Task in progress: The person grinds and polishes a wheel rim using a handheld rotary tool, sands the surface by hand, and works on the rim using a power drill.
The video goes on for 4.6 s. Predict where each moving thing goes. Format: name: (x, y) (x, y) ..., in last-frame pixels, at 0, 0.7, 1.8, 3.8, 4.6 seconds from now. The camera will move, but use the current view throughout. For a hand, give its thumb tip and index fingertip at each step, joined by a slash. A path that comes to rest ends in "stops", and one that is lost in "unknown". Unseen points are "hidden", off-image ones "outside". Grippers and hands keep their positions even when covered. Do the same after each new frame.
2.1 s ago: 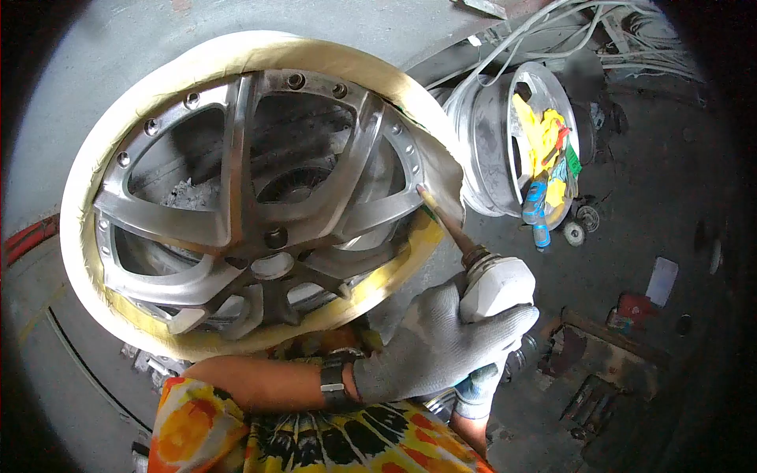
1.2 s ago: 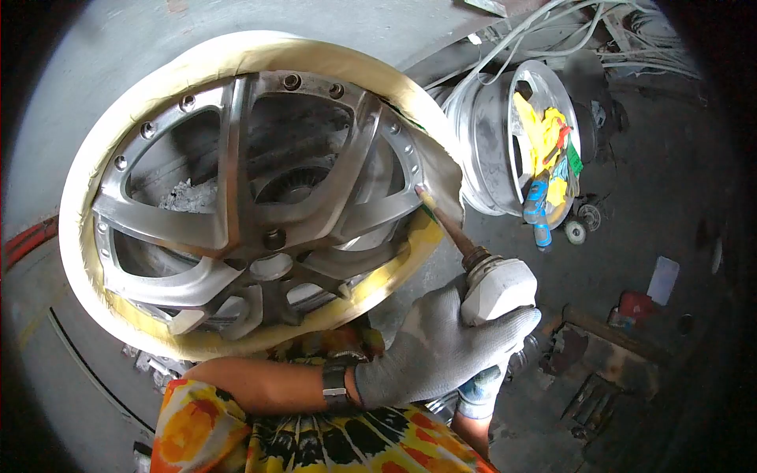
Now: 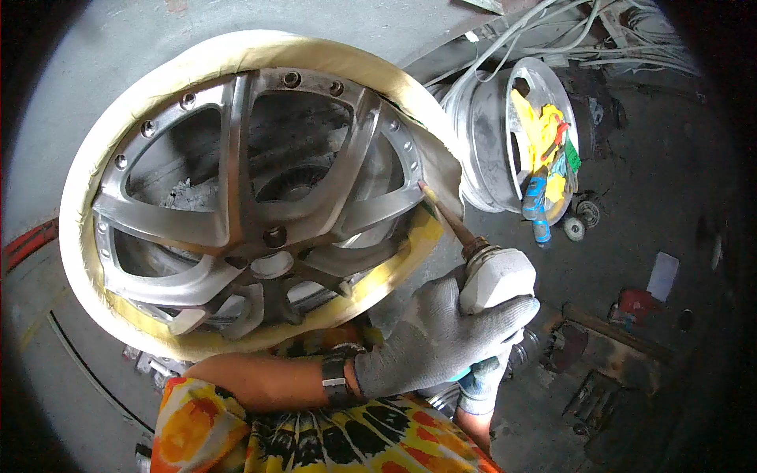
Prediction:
green and silver angle grinder with pointed bit: (496, 291) (466, 314) (396, 308) (363, 323) (367, 326)
left hand: (519, 324)/(516, 294) (485, 355)/(484, 309) (392, 340)/(408, 306) (334, 361)/(354, 349) (348, 360)/(366, 343)

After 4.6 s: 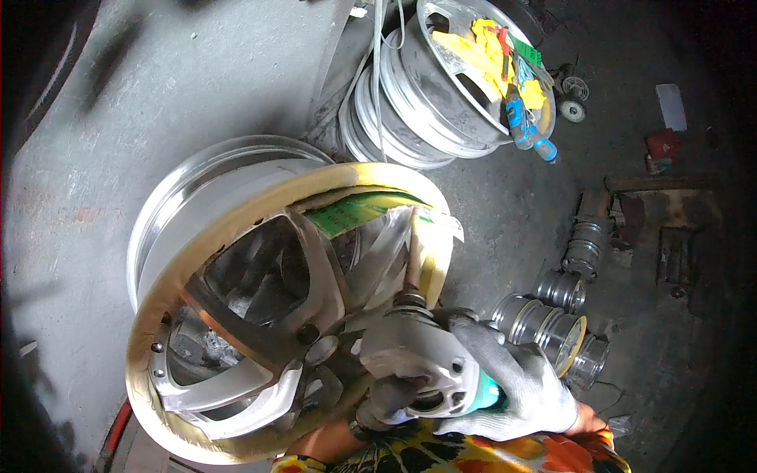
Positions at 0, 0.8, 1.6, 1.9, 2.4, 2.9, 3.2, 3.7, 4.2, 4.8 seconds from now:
green and silver angle grinder with pointed bit: (423, 362) (411, 358) (414, 363) (423, 367) (433, 352) (432, 355) (435, 355) (501, 399) (601, 333) (525, 179)
left hand: (428, 383)/(437, 358) (425, 386)/(434, 359) (434, 388)/(442, 358) (439, 387)/(447, 355) (445, 383)/(453, 348) (451, 384)/(459, 346) (453, 383)/(460, 343) (514, 405)/(511, 366) (561, 381)/(566, 322) (541, 237)/(517, 215)
right hand: (442, 431)/(464, 323) (434, 420)/(446, 324) (439, 418)/(450, 328) (446, 420)/(457, 331) (455, 414)/(464, 316) (453, 415)/(464, 319) (454, 415)/(463, 319) (485, 435)/(518, 342) (592, 356)/(594, 300) (528, 152)/(541, 113)

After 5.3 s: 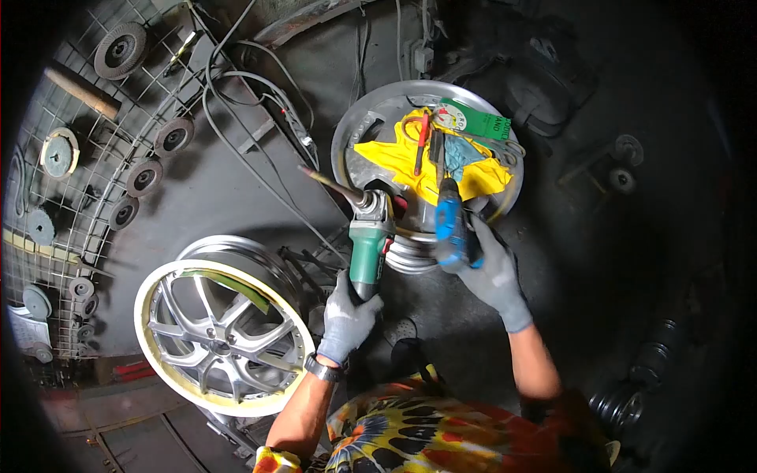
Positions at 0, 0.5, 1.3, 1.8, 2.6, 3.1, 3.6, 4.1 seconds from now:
green and silver angle grinder with pointed bit: (369, 242) (426, 212) (428, 196) (417, 201) (403, 216) stops
blue cordless drill: (452, 227) (542, 303) (518, 324) (504, 331) (237, 357) (232, 333) (236, 329) (234, 326)
left hand: (378, 295)/(356, 270) (430, 267)/(406, 248) (436, 245)/(409, 220) (434, 248)/(396, 219) (247, 338)/(262, 323) (251, 316)/(266, 313) (254, 319)/(264, 314) (258, 317)/(278, 312)
right hand: (456, 254)/(468, 216) (525, 314)/(517, 284) (525, 339)/(498, 308) (506, 334)/(490, 319) (259, 377)/(230, 337) (246, 357)/(243, 326) (256, 359)/(252, 348) (251, 351)/(245, 338)

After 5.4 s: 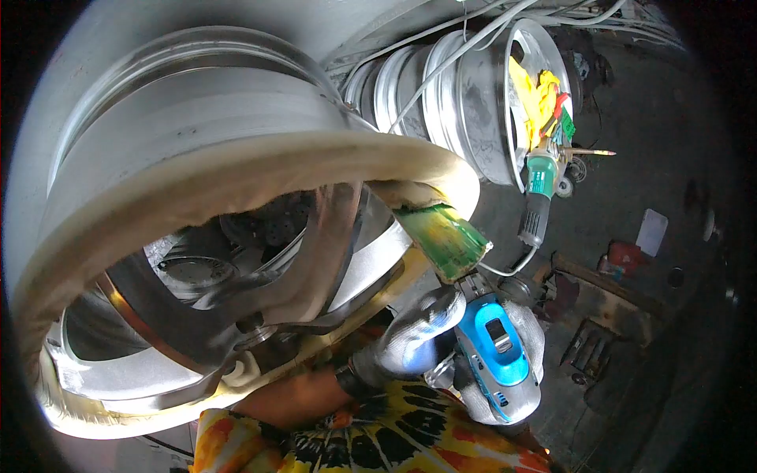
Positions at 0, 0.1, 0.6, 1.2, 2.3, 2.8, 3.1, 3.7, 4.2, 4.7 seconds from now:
blue cordless drill: (493, 344) (494, 344) (487, 336) (489, 334) (490, 333) (487, 334) (487, 336) (497, 352) (479, 335) (465, 338)
left hand: (446, 305)/(465, 291) (444, 306)/(464, 291) (436, 287)/(463, 272) (435, 283)/(467, 267) (436, 294)/(459, 274) (424, 281)/(467, 271) (429, 292)/(465, 277) (453, 310)/(475, 301) (428, 283)/(462, 268) unknown
right hand: (446, 366)/(494, 310) (453, 370)/(495, 311) (461, 353)/(501, 293) (467, 353)/(495, 298) (467, 343)/(495, 302) (474, 322)/(505, 285) (473, 320)/(502, 284) (465, 359)/(478, 325) (458, 350)/(466, 317) (434, 374)/(455, 321)

